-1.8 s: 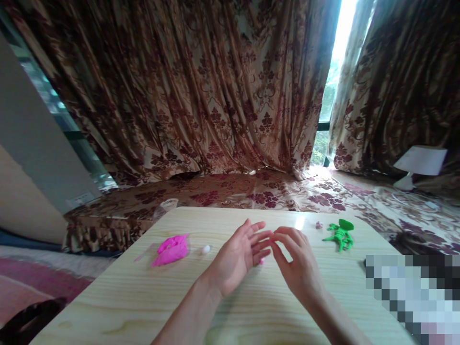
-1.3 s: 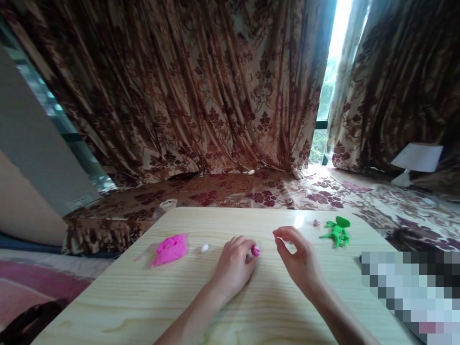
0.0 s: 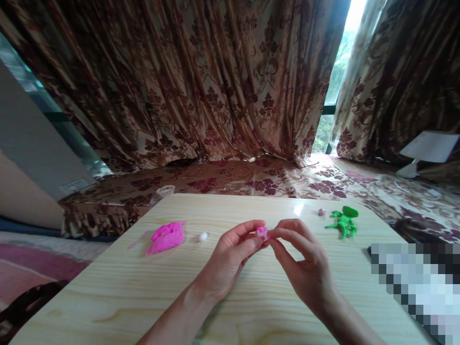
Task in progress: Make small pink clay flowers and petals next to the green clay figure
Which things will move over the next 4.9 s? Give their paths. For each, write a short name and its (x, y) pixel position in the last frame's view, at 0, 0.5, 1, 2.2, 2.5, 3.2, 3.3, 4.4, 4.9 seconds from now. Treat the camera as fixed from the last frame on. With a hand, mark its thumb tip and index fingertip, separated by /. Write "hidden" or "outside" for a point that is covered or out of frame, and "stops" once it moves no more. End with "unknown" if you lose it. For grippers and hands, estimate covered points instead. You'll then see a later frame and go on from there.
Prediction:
left hand: (261, 237)/(265, 224) (265, 240)/(267, 226) (260, 236)/(263, 224) (258, 233)/(269, 234) (261, 236)/(271, 234) (257, 234)/(265, 230) (259, 234)/(266, 232) (253, 242)/(277, 239) unknown
right hand: (277, 241)/(269, 236) (276, 242)/(266, 233) (278, 246)/(263, 229) (273, 240)/(269, 229) (272, 242)/(266, 233) (270, 243)/(268, 228) (270, 244)/(267, 228) (272, 259)/(265, 226) outside/(219, 310)

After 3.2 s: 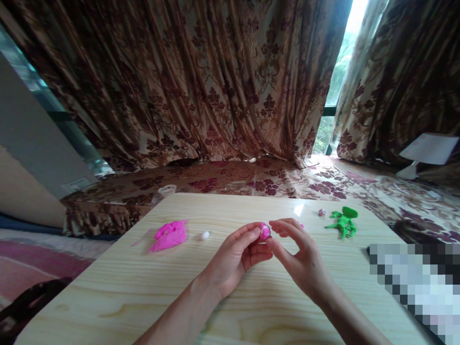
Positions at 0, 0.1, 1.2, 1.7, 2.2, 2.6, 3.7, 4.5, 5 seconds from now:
pink and white clay ball: (264, 232) (267, 234) hidden hidden hidden (314, 310) (325, 218) (323, 222) (321, 224)
pink and white clay ball: (302, 226) (302, 226) (302, 226) (302, 226) (302, 226) (302, 226) (314, 221) (310, 225) (310, 225)
left hand: (259, 232)/(267, 229) (261, 232)/(268, 230) (256, 240)/(278, 237) unknown
right hand: (272, 240)/(270, 227) (271, 242)/(269, 226) (274, 255)/(267, 224) outside/(226, 299) (244, 333)/(240, 268) (317, 317)/(300, 287) (332, 223)/(320, 212) (329, 223)/(318, 220) (329, 220)/(319, 213)

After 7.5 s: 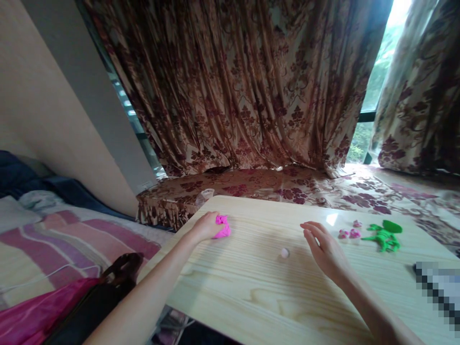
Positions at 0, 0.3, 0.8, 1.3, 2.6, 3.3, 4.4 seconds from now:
bag of pink clay: (221, 227) (269, 229) (288, 239) (285, 243) (279, 245) (233, 224) (233, 224)
left hand: (223, 225)/(222, 223) (275, 229)/(277, 219) (300, 232)/(299, 229) (296, 235)/(293, 232) (287, 226)/(288, 229) (292, 223)/(294, 225) (297, 225)/(303, 233)
right hand: (307, 232)/(299, 227) (304, 231)/(298, 221) (303, 231)/(298, 226) (301, 233)/(301, 237) (318, 222)/(314, 225) (303, 231)/(304, 230) (306, 227)/(303, 227)

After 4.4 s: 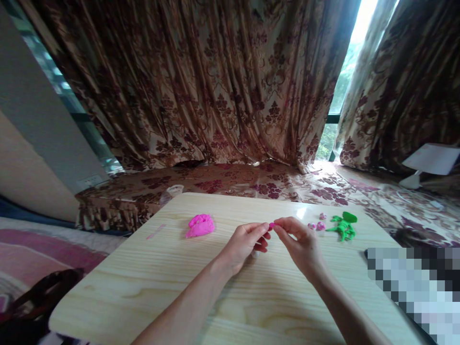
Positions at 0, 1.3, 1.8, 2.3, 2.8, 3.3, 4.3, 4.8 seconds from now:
small pink clay strip: (272, 225) hidden hidden (250, 293) (273, 234) (272, 228) (260, 220) (261, 220)
left hand: (267, 225)/(274, 233) (210, 255)/(257, 243) unknown
right hand: (276, 227)/(274, 227) (215, 285)/(226, 233) (212, 291)/(220, 237) (271, 234)/(259, 222) (276, 231)/(270, 230) (277, 234)/(272, 233) (290, 221)/(289, 220) (285, 224)/(285, 221)

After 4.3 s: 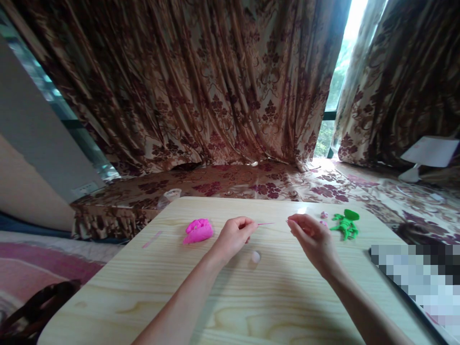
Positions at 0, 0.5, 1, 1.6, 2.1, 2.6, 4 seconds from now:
small pink clay strip: (259, 224) (260, 224) (258, 227) (235, 223) stops
tiny pink clay petal: (288, 221) (283, 227) (282, 228) (278, 230) (276, 233) (273, 230) hidden
left hand: (258, 225)/(257, 232) (258, 224)/(259, 223) (257, 227)/(259, 225) (261, 228)/(266, 227) (274, 235)/(279, 239) (271, 229)/(278, 239) (251, 212)/(271, 215)
right hand: (291, 223)/(290, 222) (286, 226)/(286, 223) (285, 229)/(283, 226) (282, 232)/(280, 230) (279, 235)/(276, 231) (278, 238)/(274, 229) (285, 241)/(267, 222)

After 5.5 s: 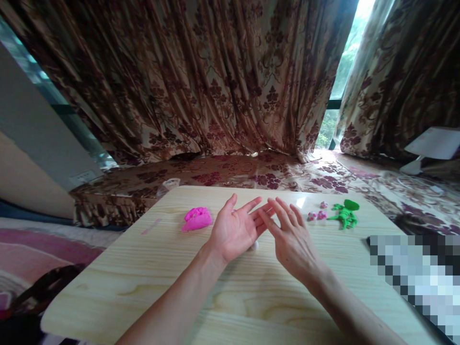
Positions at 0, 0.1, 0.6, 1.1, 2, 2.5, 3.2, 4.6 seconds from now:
white clay ball: (254, 245) (254, 245) (254, 244) (254, 243) (272, 217) (273, 218) (273, 216) (265, 235)
small pink clay strip: (233, 210) (233, 210) (233, 210) (233, 210) (233, 210) (233, 210) (233, 210) (253, 207)
tiny pink clay petal: hidden hidden (274, 220) (277, 218) (279, 217) (276, 217) (272, 214) (268, 234)
left hand: (239, 195)/(261, 197) (239, 195)/(261, 197) (250, 198)/(273, 203) (257, 248)/(256, 242) (274, 220)/(275, 212) (276, 223)/(276, 213) (274, 220)/(275, 211) (252, 205)/(254, 207)
right hand: (282, 231)/(264, 212) (284, 229)/(267, 210) (277, 223)/(272, 217) (281, 221)/(278, 219) (283, 221)/(279, 219) (284, 223)/(273, 211) (289, 225)/(275, 209) (286, 218)/(278, 209)

